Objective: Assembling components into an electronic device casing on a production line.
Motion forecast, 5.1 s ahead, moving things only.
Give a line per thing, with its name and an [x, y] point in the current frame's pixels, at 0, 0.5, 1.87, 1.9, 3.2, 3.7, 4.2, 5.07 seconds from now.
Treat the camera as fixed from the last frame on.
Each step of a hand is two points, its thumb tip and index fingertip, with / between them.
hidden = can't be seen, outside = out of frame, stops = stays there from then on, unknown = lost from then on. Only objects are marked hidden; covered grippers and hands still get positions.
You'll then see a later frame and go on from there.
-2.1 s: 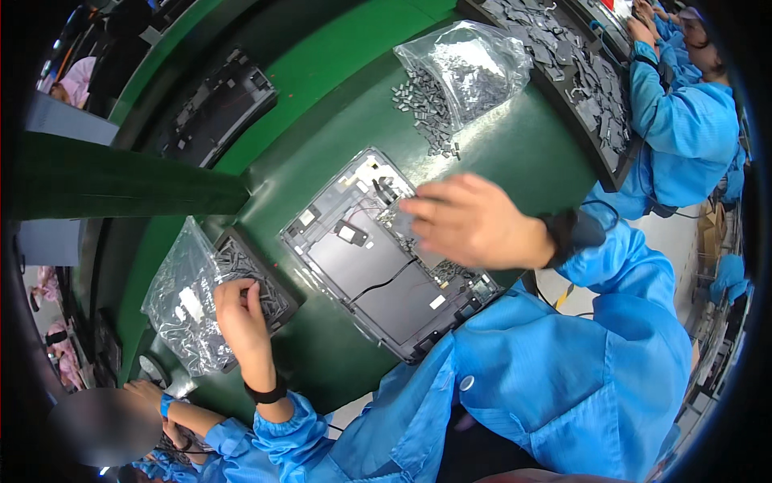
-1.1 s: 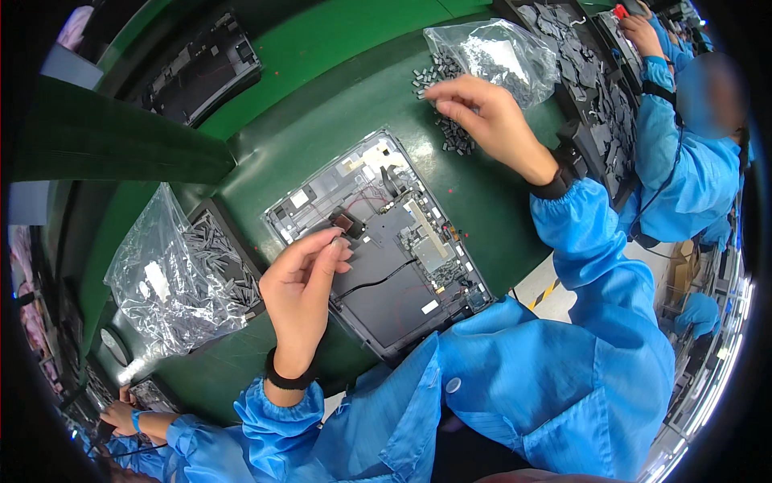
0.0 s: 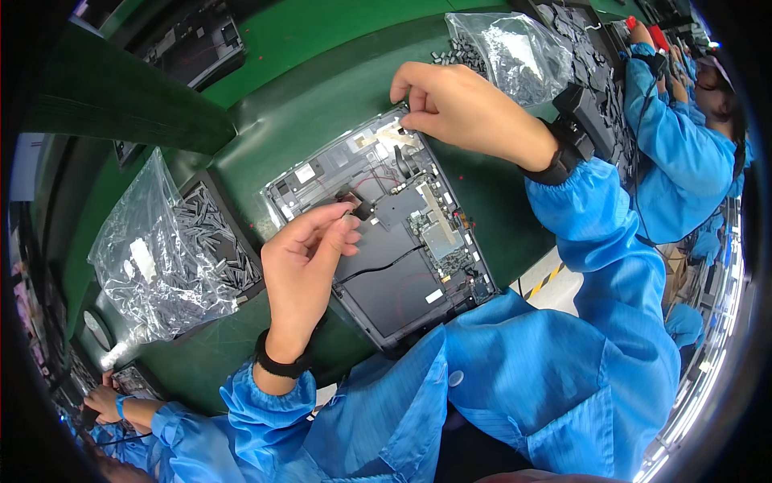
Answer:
flat grey cover plate: [397, 209] [397, 209] [397, 209] [397, 209] [397, 209] [397, 209] [397, 209] [400, 169]
thin grey plastic strip: [350, 211] [348, 213] [345, 199] [345, 199] [366, 120] [373, 117] hidden hidden
left hand: [344, 223]/[347, 205] [344, 223]/[347, 207] [341, 211]/[340, 188] [341, 212]/[340, 189] [347, 136]/[347, 128] [365, 130]/[357, 127] [364, 129]/[356, 137] [388, 164]/[386, 153]
right hand: [410, 117]/[413, 109] [408, 131]/[414, 123] [413, 121]/[409, 107] [412, 120]/[410, 107] [399, 115]/[389, 102] [387, 113]/[388, 99] [393, 125]/[398, 117] [433, 184]/[430, 163]

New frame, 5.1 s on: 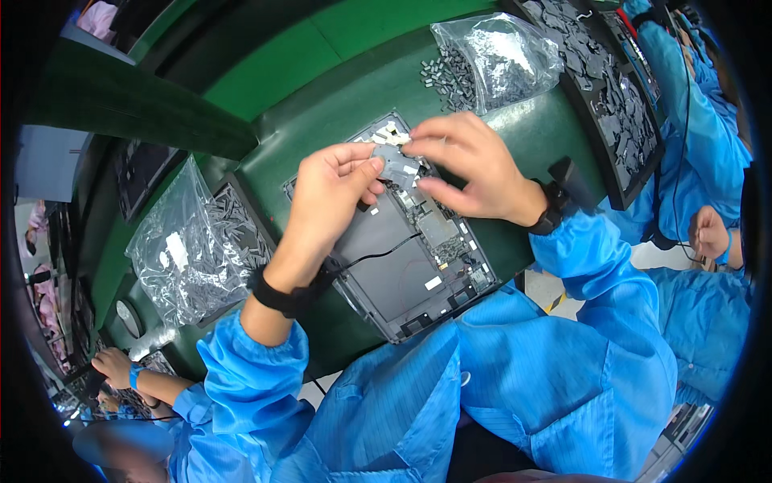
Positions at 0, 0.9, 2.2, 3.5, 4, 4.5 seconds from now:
flat grey cover plate: [397, 167] [383, 134] hidden [381, 185] stops
left hand: [383, 162]/[384, 154] [353, 132]/[352, 121] [351, 158]/[350, 137] [352, 123]/[349, 112] [363, 131]/[357, 130] [364, 130]/[363, 125]
right hand: [423, 177]/[418, 158] [410, 161]/[403, 150] [388, 155]/[392, 147] [395, 117]/[400, 110] [390, 119]/[394, 114] [401, 122]/[400, 116]

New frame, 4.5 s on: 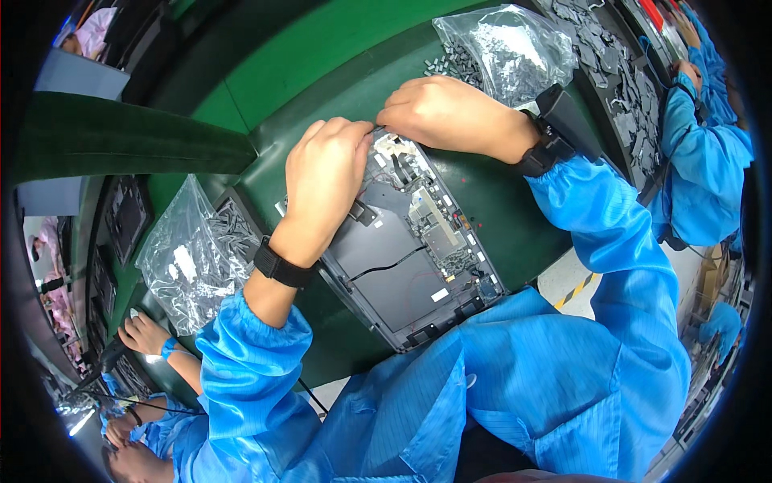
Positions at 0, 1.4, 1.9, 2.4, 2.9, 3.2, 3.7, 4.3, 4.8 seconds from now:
open grey tablet casing with circuit board: [391, 242] [391, 242] [391, 242] [391, 242] [391, 242] [391, 242] [394, 214] [316, 18] [226, 56]
flat grey cover plate: [382, 197] [387, 140] [389, 136] [388, 136] [392, 140] [393, 139] [385, 93] hidden hidden
left hand: [365, 138]/[363, 132] [361, 139]/[361, 130] [363, 142]/[364, 133] [360, 146]/[367, 132] [360, 157]/[370, 135] [326, 278]/[283, 244] [356, 232]/[350, 207] [361, 131]/[346, 108] [353, 167]/[348, 144]
right hand: [404, 127]/[402, 121] [433, 171]/[412, 149] [426, 168]/[405, 150] [424, 170]/[417, 150] [425, 184]/[409, 161] [465, 209]/[452, 158] [517, 205]/[504, 158] outside outside

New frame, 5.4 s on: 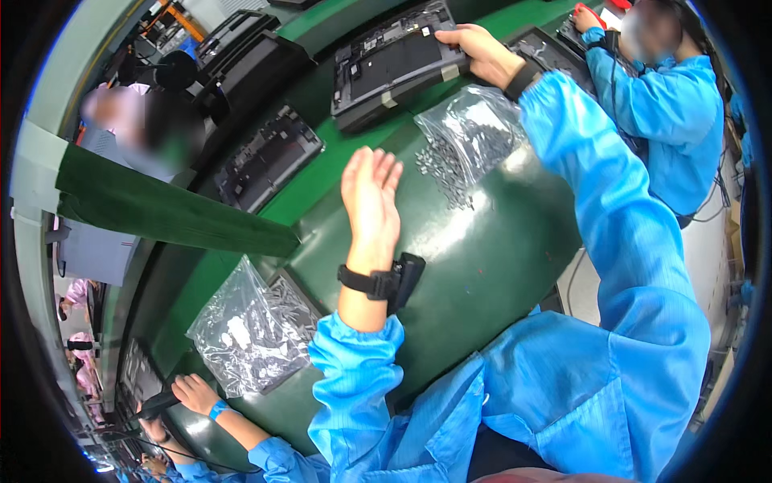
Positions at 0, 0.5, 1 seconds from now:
open grey tablet casing with circuit board: [396, 63] [402, 267] [409, 295]
left hand: [367, 149]/[369, 149] [364, 276]/[347, 257] [373, 300]/[349, 278]
right hand: [437, 33]/[435, 34] [532, 235]/[532, 205] [415, 222]/[400, 207]

